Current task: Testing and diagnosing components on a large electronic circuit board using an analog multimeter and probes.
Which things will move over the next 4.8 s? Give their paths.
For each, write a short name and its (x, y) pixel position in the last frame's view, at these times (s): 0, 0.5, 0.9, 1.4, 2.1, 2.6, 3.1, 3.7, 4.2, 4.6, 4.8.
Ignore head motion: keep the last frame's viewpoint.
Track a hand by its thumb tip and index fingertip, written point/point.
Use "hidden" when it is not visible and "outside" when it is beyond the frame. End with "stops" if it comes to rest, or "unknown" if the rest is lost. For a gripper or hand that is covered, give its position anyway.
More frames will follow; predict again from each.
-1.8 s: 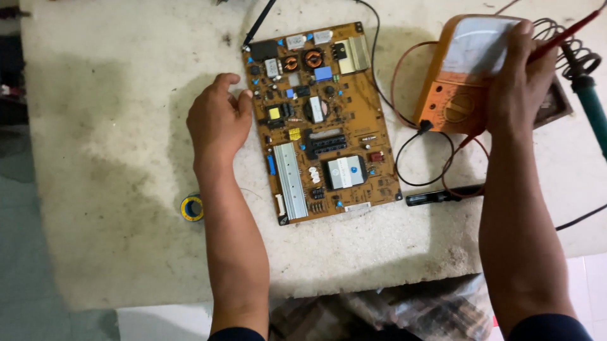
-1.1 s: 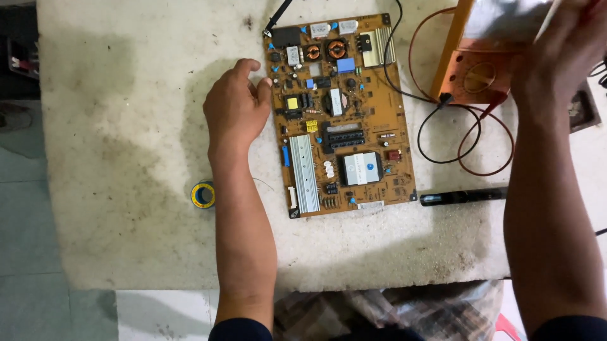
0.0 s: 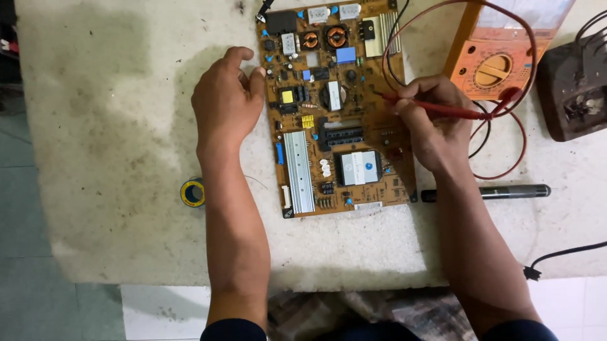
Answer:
red test probe: (432, 107) (427, 105) (418, 105) (418, 105) (417, 103) (415, 102) (418, 103) (414, 103) stops
right hand: (401, 98)/(402, 96) (394, 97)/(396, 94) (385, 97)/(387, 94) (389, 97)/(391, 96) (390, 96)/(391, 93) (386, 97)/(386, 90) (386, 95)/(387, 91) (387, 95)/(386, 93) (381, 97)/(380, 91) stops

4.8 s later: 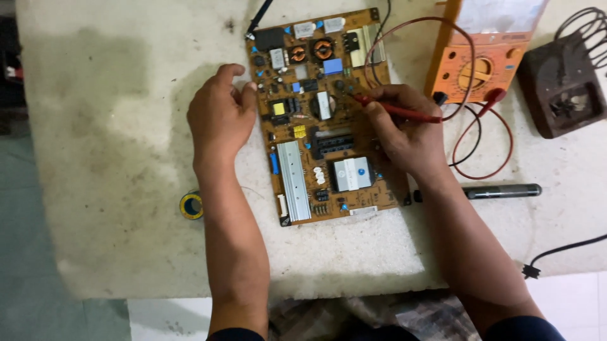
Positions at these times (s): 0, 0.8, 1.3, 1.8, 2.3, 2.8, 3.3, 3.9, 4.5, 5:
red test probe: (398, 110) (392, 111) (390, 112) (392, 111) (393, 112) (374, 104) (369, 102) (378, 99) (386, 101) (516, 66)
left hand: (252, 88)/(244, 74) (249, 84)/(243, 72) (247, 84)/(244, 73) (249, 84)/(247, 73) (249, 84)/(246, 72) (265, 88)/(262, 73) (263, 89)/(255, 75) (265, 92)/(254, 75) (266, 94)/(256, 77) (267, 91)/(259, 79)
right hand: (366, 105)/(366, 96) (363, 105)/(364, 98) (363, 106)/(363, 99) (364, 107)/(363, 99) (366, 104)/(371, 99) (352, 102)/(352, 90) (351, 100)/(347, 88) (351, 96)/(350, 85) (364, 99)/(360, 85) (494, 79)/(486, 84)

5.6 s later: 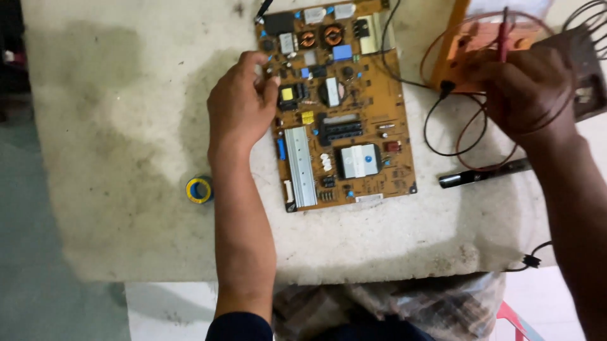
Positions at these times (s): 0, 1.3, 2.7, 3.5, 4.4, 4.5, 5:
red test probe: (503, 47) (447, 63) (469, 41) (481, 40) (382, 93) (373, 81) (347, 83)
left hand: (272, 80)/(267, 65) (257, 38)/(242, 9) (259, 60)/(260, 38) (259, 61)/(257, 38) (257, 86)/(258, 70) (264, 86)/(263, 68) (268, 87)/(262, 71)
right hand: (485, 65)/(471, 77) (438, 79)/(424, 47) (488, 53)/(467, 26) (508, 48)/(477, 23) (360, 89)/(360, 86) (350, 77)/(350, 75) (321, 77)/(318, 67)

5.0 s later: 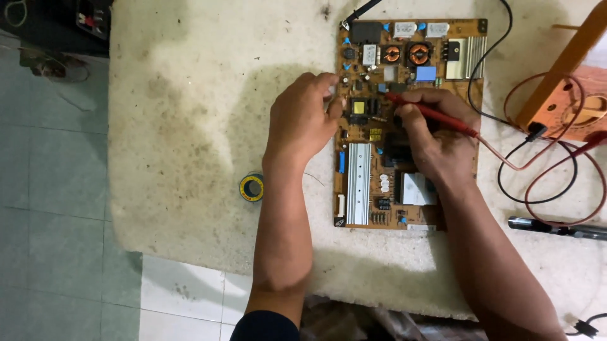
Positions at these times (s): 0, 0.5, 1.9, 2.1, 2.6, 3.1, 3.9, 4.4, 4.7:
red test probe: (432, 114) (424, 113) (429, 115) (429, 118) (407, 117) (410, 113) (407, 109) stops
right hand: (403, 102)/(403, 92) (400, 100)/(398, 90) (403, 105)/(396, 95) (409, 106)/(401, 95) (383, 109)/(376, 100) (393, 106)/(385, 95) (386, 102)/(377, 90) (383, 105)/(377, 91) (390, 104)/(383, 91)

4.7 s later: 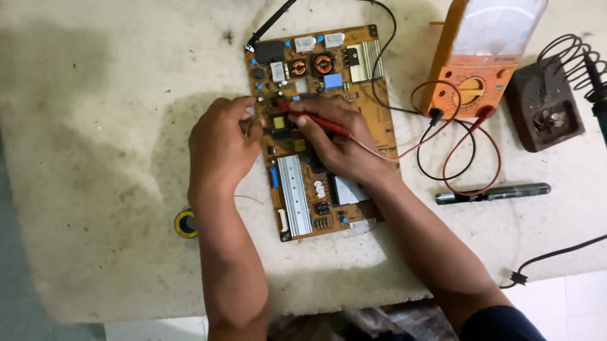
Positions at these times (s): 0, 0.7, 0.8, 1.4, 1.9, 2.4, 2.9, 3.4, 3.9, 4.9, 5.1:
red test probe: (317, 119) (341, 129) (340, 129) (330, 136) (334, 135) (345, 140) (247, 120) (196, 104) (204, 91) (222, 85) (221, 86)
left hand: (259, 122)/(253, 104) (259, 122)/(254, 103) (258, 122)/(254, 102) (261, 123)/(255, 103) (260, 121)/(255, 102) (314, 136)/(315, 94) (260, 103)/(259, 88) (201, 98)/(221, 93) (220, 79)/(224, 69) (240, 71)/(239, 57) (238, 69)/(241, 59)
right hand: (300, 118)/(290, 107) (314, 116)/(313, 109) (313, 116)/(312, 108) (304, 123)/(300, 114) (309, 120)/(304, 113) (326, 129)/(332, 109) (325, 135)/(349, 73) (355, 113)/(388, 71) (362, 103)/(397, 66) (351, 126)/(363, 129) (354, 127)/(365, 135)

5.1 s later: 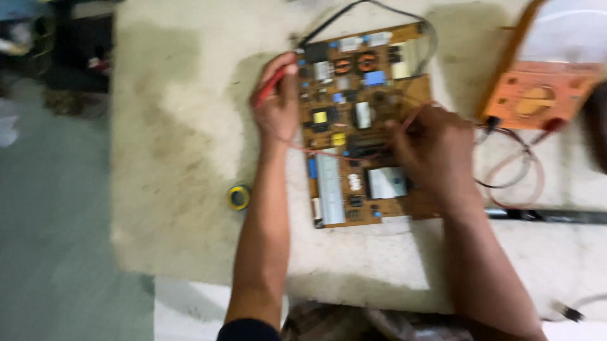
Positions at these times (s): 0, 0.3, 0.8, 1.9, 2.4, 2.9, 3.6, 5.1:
red test probe: (272, 83) (264, 82) (256, 101) (267, 104) (261, 99) (265, 99) (267, 98) (294, 101)
left hand: (288, 68)/(291, 59) (282, 68)/(278, 58) (284, 97)/(285, 94) (295, 104)/(297, 102) (289, 97)/(290, 97) (291, 97)/(292, 98) (291, 98)/(294, 97) (318, 101)/(321, 100)
right hand: (391, 123)/(402, 132) (391, 121)/(406, 127) (417, 111)/(419, 132) (393, 124)/(405, 125) stops

